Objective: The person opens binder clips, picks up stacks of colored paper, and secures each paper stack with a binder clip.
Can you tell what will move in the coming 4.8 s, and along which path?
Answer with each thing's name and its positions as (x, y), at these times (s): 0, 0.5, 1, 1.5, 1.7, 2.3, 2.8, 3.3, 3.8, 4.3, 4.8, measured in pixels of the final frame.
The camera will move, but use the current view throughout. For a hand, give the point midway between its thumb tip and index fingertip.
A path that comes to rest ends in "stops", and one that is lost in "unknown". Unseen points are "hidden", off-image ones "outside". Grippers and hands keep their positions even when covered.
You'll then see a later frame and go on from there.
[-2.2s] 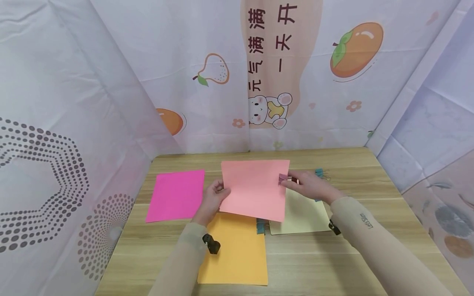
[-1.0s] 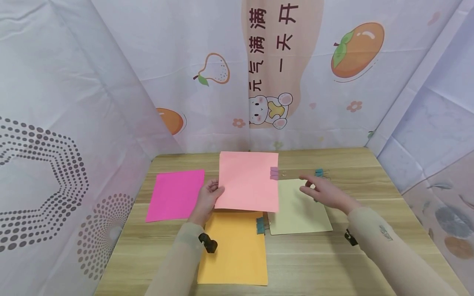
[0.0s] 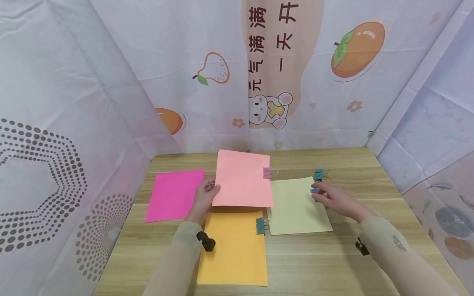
light pink paper stack: (243, 179) (242, 180) (241, 183) (239, 187) stops
left hand: (217, 185) (216, 185) (215, 186) (214, 187) (211, 187) (207, 188) (200, 189) (192, 191) (182, 194) (169, 196) (160, 200)
right hand: (311, 192) (317, 195) (319, 196) (322, 197) (324, 197) (325, 198) (326, 199) (327, 199) (328, 199) stops

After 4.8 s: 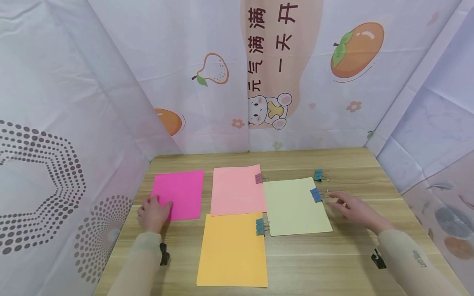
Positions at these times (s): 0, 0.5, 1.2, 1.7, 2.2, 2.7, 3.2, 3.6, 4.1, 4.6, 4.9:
right hand: (330, 202) (330, 202) (332, 202) (331, 199) (332, 194) (330, 190) (328, 182) (328, 179) (325, 177) (327, 181) (331, 182)

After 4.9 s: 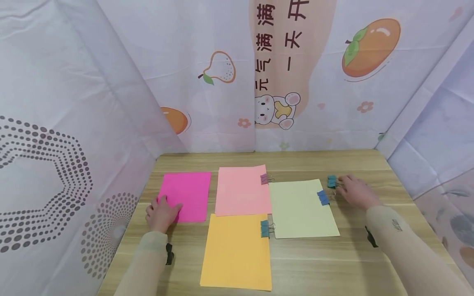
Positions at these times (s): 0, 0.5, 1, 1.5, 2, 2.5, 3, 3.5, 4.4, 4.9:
teal binder clip: (332, 181) (336, 188) (340, 190) (341, 191) (345, 194) stops
right hand: (339, 185) (344, 190) (348, 194) (351, 195) (355, 199) (356, 200) (354, 204) (354, 206) (353, 206) (359, 203)

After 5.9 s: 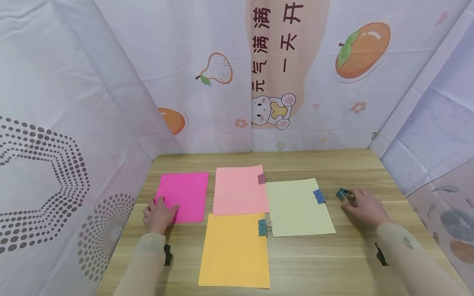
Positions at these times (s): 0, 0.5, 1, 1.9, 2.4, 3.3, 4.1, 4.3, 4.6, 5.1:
teal binder clip: (342, 194) (343, 195) (342, 194) (347, 192) (345, 189) (333, 188) stops
right hand: (347, 202) (344, 205) (343, 206) (347, 204) (344, 198) (337, 199) (335, 200) stops

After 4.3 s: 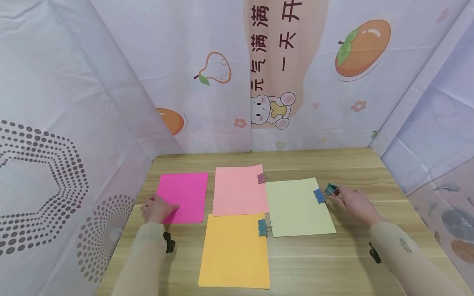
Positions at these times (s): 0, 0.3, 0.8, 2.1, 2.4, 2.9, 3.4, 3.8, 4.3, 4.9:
magenta paper stack: (180, 198) (180, 199) (181, 200) (181, 200) (181, 200) (181, 199) (183, 201) (183, 201) (179, 196) (181, 188)
left hand: (161, 203) (162, 204) (161, 206) (161, 208) (161, 208) (163, 206) (159, 205) (152, 206) (149, 201) (152, 192)

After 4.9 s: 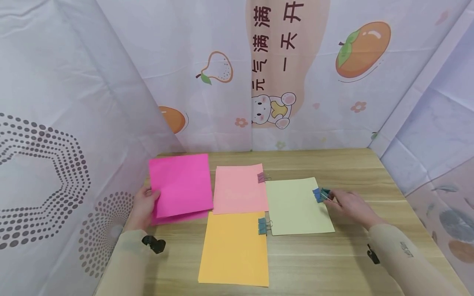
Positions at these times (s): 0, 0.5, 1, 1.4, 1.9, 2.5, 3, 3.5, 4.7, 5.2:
magenta paper stack: (181, 186) (190, 183) (198, 184) (202, 185) (206, 188) (210, 189) (208, 188) (202, 189) (193, 192) (193, 192)
teal binder clip: (324, 194) (316, 192) (302, 188) (288, 184) (275, 181) (263, 182) (259, 185) (260, 186) stops
left hand: (153, 190) (164, 187) (171, 189) (173, 191) (177, 192) (181, 193) (179, 192) (174, 192) (167, 195) (166, 195)
right hand: (328, 204) (322, 203) (307, 197) (294, 193) (280, 191) (269, 191) (263, 192) (264, 193) (265, 197) (265, 198)

